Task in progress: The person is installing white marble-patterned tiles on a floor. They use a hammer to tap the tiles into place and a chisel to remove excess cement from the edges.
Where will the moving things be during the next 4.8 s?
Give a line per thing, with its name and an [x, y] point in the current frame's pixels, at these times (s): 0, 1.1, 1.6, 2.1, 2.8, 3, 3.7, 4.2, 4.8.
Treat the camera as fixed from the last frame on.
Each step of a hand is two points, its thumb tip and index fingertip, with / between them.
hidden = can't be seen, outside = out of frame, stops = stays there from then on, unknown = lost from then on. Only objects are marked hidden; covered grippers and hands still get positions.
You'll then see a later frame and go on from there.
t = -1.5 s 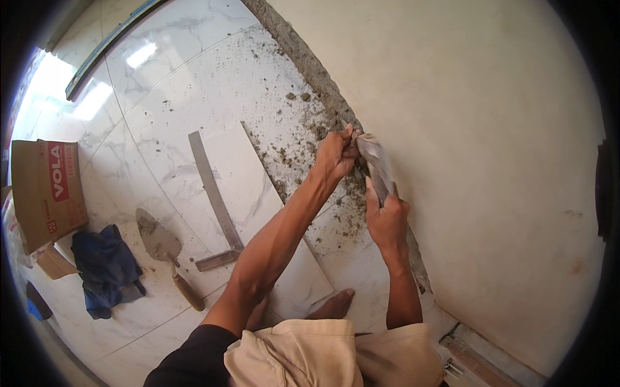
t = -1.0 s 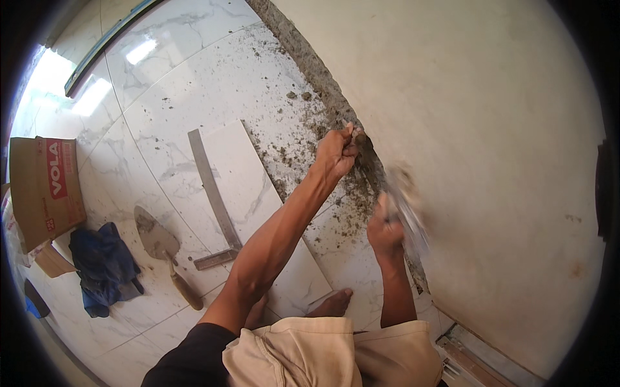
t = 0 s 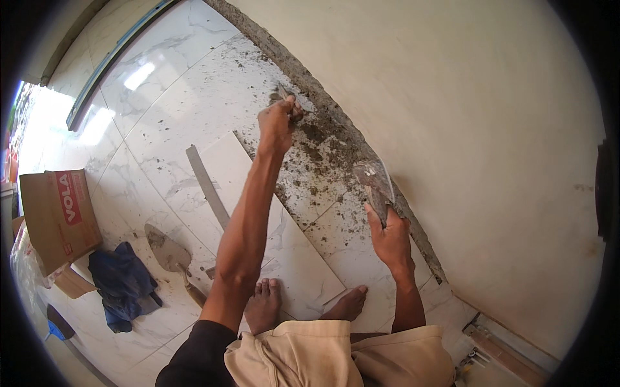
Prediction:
hatchet-style hammer with wooden handle: [378, 193] [328, 204] [341, 169] [345, 165] [337, 194] [333, 179] [336, 183] [342, 169] [338, 163]
metal chisel: [288, 100] [323, 124] [325, 121] [324, 115] [321, 120] [320, 119] [320, 117] [320, 113] [321, 110]
left hand: [291, 98]/[296, 99] [321, 116]/[328, 120] [326, 114]/[332, 118] [323, 109]/[327, 111] [320, 113]/[326, 115] [320, 113]/[326, 115] [319, 114]/[325, 115] [317, 106]/[325, 109] [314, 97]/[321, 99]
right hand: [370, 209]/[374, 213] [334, 199]/[350, 195] [345, 189]/[358, 181] [350, 182]/[362, 173] [340, 189]/[353, 181] [337, 187]/[351, 180] [344, 189]/[356, 182] [343, 187]/[357, 182] [344, 178]/[356, 172]

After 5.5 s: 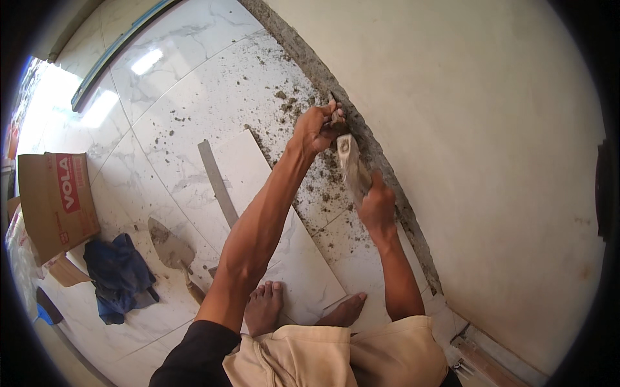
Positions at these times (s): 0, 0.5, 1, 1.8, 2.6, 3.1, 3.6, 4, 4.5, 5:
hatchet-style hammer with wooden handle: [356, 171] [356, 166] [358, 165] [369, 229] [340, 171] [305, 122] [293, 131] [306, 113] [304, 114] [306, 124]
metal chisel: [336, 111] [336, 113] [337, 111] [308, 92] [297, 79] [299, 73] stops
left hand: [332, 99]/[338, 102] [334, 101]/[339, 104] [338, 102]/[340, 104] [310, 85]/[314, 92] [299, 70]/[300, 75] [299, 63]/[304, 69] [300, 62]/[305, 70] [299, 61]/[304, 66] stops
right hand: [352, 178]/[366, 170] [355, 174]/[367, 172] [358, 179]/[367, 180] [365, 243]/[371, 246] [341, 190]/[353, 193] [312, 139]/[329, 136] [306, 133]/[324, 129] [313, 135]/[330, 131] stops

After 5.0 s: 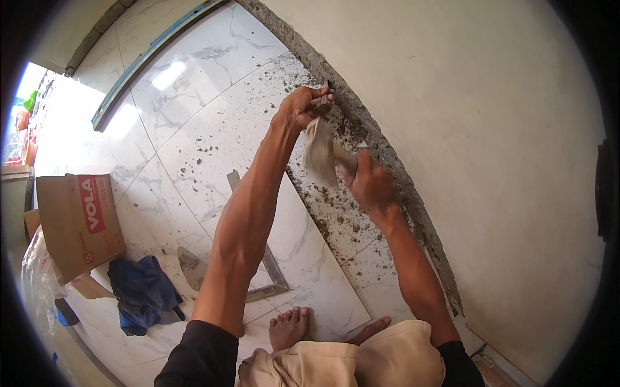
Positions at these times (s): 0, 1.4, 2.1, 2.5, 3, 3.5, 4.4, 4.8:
hatchet-style hammer with wooden handle: [334, 155] [329, 151] [338, 155] [346, 148] [332, 151] [331, 140] [335, 137] [322, 128]
metal chisel: [323, 99] [320, 97] [326, 98] [328, 99] [322, 97] [322, 94] [310, 93] [312, 89]
left hand: [325, 85]/[330, 91] [323, 84]/[328, 91] [325, 87]/[330, 90] [325, 87]/[332, 91] [322, 85]/[329, 90] [322, 84]/[329, 87] [309, 79]/[317, 82] [309, 80]/[318, 83]
right hand: [340, 164]/[357, 160] [339, 167]/[355, 161] [343, 164]/[357, 155] [350, 166]/[366, 160] [341, 160]/[356, 151] [341, 163]/[355, 155] [339, 157]/[353, 158] [327, 156]/[343, 147]

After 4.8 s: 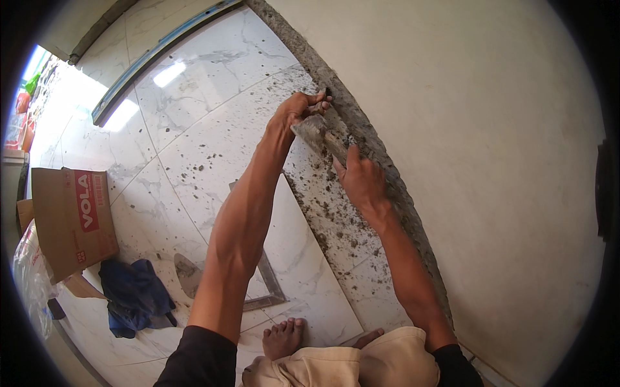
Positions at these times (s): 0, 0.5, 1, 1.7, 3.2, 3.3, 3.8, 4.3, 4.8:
hatchet-style hammer with wooden handle: [329, 143] [321, 164] [329, 143] [336, 138] [352, 166] [353, 160] [356, 181] [350, 168] [352, 150]
metal chisel: [322, 103] [320, 105] [320, 101] [325, 96] [343, 118] [343, 118] [341, 119] [336, 117] [341, 114]
left hand: [319, 93]/[328, 97] [321, 92]/[328, 95] [322, 92]/[329, 94] [324, 91]/[331, 93] [340, 109]/[346, 112] [339, 107]/[345, 110] stops
right hand: [332, 170]/[349, 163] [332, 170]/[347, 165] [335, 165]/[351, 159] [341, 160]/[355, 154] [356, 187]/[370, 183] [355, 183]/[369, 179] [358, 190]/[373, 187] [354, 190]/[368, 184] [356, 175]/[371, 172]

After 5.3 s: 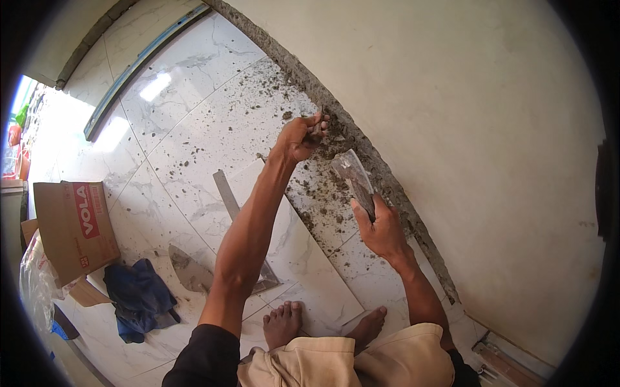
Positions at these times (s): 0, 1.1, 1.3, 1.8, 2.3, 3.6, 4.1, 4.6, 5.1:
hatchet-style hammer with wooden handle: [359, 188] [348, 159] [355, 168] [365, 177] [377, 207] [358, 174] [363, 180] [362, 165] [365, 179]
metal chisel: [319, 126] [325, 115] [325, 117] [329, 121] [337, 140] [342, 125] stops
left hand: [318, 113]/[326, 118] [322, 107]/[326, 105] [320, 109]/[327, 108] [324, 107]/[328, 110] [331, 125]/[342, 129] [336, 118]/[340, 118] stops
right hand: [356, 206]/[364, 208] [345, 172]/[358, 170] [346, 173]/[361, 173] [357, 186]/[367, 187] [362, 212]/[372, 216] [361, 181]/[372, 181] [363, 180]/[372, 179] [366, 169]/[375, 166] [367, 177]/[375, 177]

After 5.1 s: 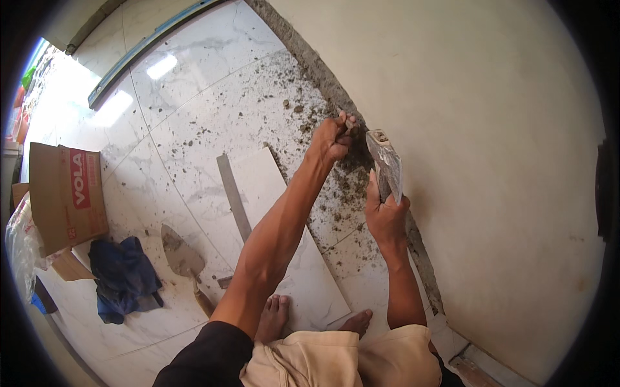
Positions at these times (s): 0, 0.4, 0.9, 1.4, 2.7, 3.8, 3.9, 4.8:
hatchet-style hammer with wooden handle: [386, 171] [396, 207] [399, 285] [411, 305] [435, 339] stops
metal chisel: [348, 126] [322, 112] [334, 133] [363, 265] hidden [373, 298] stops
cut white marble-patterned tile: [296, 248] [296, 248] [296, 248] [296, 248] [296, 248] [248, 245] [303, 256] [423, 288]
left hand: [341, 114]/[345, 116] [325, 106]/[329, 112] [332, 134]/[333, 148] [348, 266]/[350, 263] [326, 218]/[329, 206] [219, 130]/[212, 129] [227, 125]/[219, 139] [382, 218]/[388, 213]
right hand: [369, 177]/[376, 178] [377, 222]/[382, 220] [379, 292]/[386, 295] [383, 309]/[398, 301] [340, 209]/[361, 196] [293, 291]/[304, 278] [311, 291]/[319, 283] [421, 306]/[428, 305]

